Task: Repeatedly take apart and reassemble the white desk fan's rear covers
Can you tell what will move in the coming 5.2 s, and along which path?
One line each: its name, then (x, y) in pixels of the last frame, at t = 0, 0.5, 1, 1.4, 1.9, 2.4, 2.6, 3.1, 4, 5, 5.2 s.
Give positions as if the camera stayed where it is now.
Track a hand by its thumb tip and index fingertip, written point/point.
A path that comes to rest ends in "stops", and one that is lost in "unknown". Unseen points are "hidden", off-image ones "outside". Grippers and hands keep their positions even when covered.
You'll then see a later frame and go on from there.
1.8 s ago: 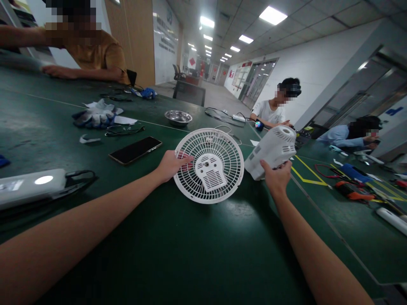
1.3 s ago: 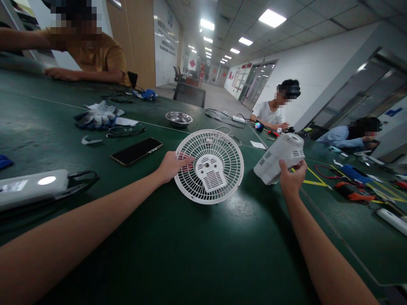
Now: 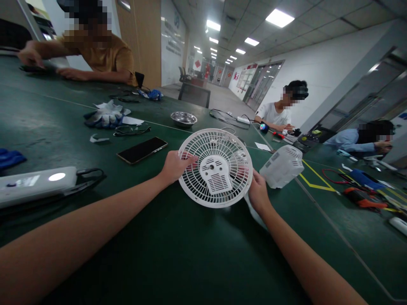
white fan grille with motor: (216, 168) (221, 167) (209, 178) (207, 180) (207, 180) (206, 185) (204, 194) (203, 195) (211, 186) stops
white vented rear cover: (241, 164) (241, 164) (241, 164) (241, 164) (243, 159) (223, 167) (223, 172) stops
left hand: (198, 157)/(195, 159) (199, 155)/(198, 156) (196, 155)/(201, 158) (196, 158)/(199, 160) (197, 158)/(199, 158) (211, 176)/(213, 157) (212, 186)/(213, 166) (213, 186)/(212, 169) (214, 194)/(218, 145) (207, 196)/(219, 152) (208, 196)/(219, 153)

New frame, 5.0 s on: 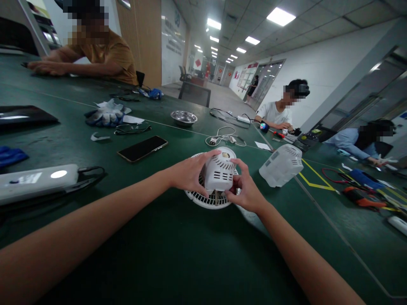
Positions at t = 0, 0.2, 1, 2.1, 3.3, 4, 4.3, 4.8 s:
white fan grille with motor: (210, 183) (210, 183) (211, 178) (215, 170) (212, 168) stops
stack of white rear covers: (282, 166) (282, 166) (282, 166) (282, 166) (304, 151) (289, 155) (290, 159) (290, 161)
white vented rear cover: (219, 170) (220, 170) (228, 164) hidden (255, 170) (266, 170) (270, 173) (270, 173)
left hand: (206, 194)/(219, 151) (208, 194)/(218, 151) (197, 155)/(198, 152) (197, 158)/(197, 158) stops
right hand: (226, 192)/(229, 160) (224, 194)/(229, 160) (228, 183)/(243, 155) unknown

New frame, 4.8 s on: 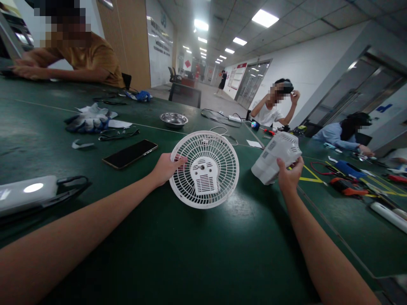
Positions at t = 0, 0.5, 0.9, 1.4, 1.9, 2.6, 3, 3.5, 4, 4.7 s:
white fan grille with motor: (204, 169) (204, 169) (204, 169) (205, 169) (206, 170) (218, 164) (202, 177) (200, 179) (200, 180) (196, 192)
stack of white rear covers: (279, 157) (277, 159) (271, 162) stops
white vented rear cover: (289, 148) (289, 146) (244, 156) (238, 163) hidden hidden (232, 158) (233, 162) (227, 156) (213, 170)
left hand: (187, 159)/(187, 160) (187, 159)/(187, 160) (187, 159)/(186, 160) (187, 159)/(187, 160) (182, 152)/(182, 160) (182, 150)/(190, 158) (186, 152)/(192, 158) (187, 159)/(191, 161) (188, 158)/(191, 159) (201, 179)/(204, 163)
right hand: (277, 159)/(294, 153) (277, 159)/(302, 152) (243, 167)/(255, 158) (235, 171)/(245, 162) (222, 176)/(214, 174) (232, 172)/(238, 165) (215, 184)/(234, 165) (233, 172)/(243, 158) (233, 169)/(240, 156) (218, 186)/(226, 157)

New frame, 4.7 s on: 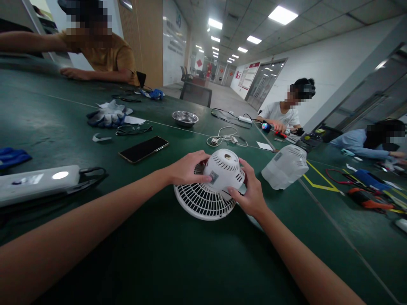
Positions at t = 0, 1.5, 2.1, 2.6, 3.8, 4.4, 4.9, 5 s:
white fan grille with motor: (205, 191) (207, 186) (211, 185) (210, 184) (213, 178) (222, 171) (221, 171) (215, 166)
white vented rear cover: (224, 171) (223, 171) (221, 170) (221, 170) (230, 165) (234, 169) (259, 163) (260, 167)
left hand: (212, 179)/(214, 163) (211, 174)/(217, 153) (214, 192)/(222, 150) (208, 193)/(220, 153) (198, 155)/(199, 153) (205, 160)/(205, 160) (205, 159)/(201, 162) (201, 158)/(198, 160)
right hand: (228, 187)/(238, 159) (220, 189)/(235, 156) (226, 192)/(233, 158) (227, 194)/(231, 160) (229, 183)/(244, 156) (242, 174)/(234, 176) (248, 172)/(266, 157) (253, 175)/(265, 161)

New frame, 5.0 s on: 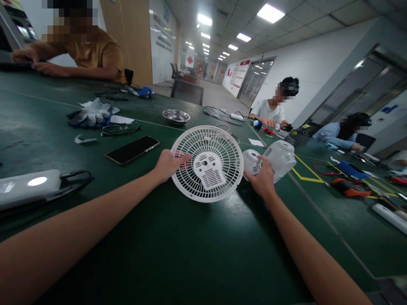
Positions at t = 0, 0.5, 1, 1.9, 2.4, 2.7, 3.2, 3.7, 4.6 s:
stack of white rear covers: (279, 160) (278, 162) (285, 152) (280, 155) (280, 156) (279, 156) (279, 156) (277, 157) (273, 160)
white vented rear cover: (251, 163) (248, 167) (248, 167) (263, 169) (263, 169) (262, 169) (262, 169) hidden hidden
white vented rear cover: hidden hidden hidden hidden hidden (291, 147) (290, 147) (270, 153) (236, 162)
right hand: (245, 171)/(256, 156) (271, 164)/(295, 155) (272, 159)/(293, 158) (271, 162)/(291, 158) (278, 159)/(297, 154) stops

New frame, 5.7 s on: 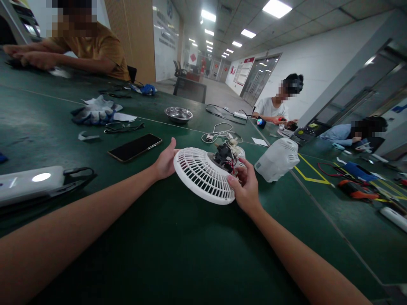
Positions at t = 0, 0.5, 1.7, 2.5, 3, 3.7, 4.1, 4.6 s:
white vented rear cover: (237, 155) (237, 155) (244, 159) stops
left hand: (181, 139)/(193, 153) (191, 155)/(195, 156) stops
right hand: (229, 175)/(238, 159) (232, 172)/(241, 156) (257, 161)/(247, 159) stops

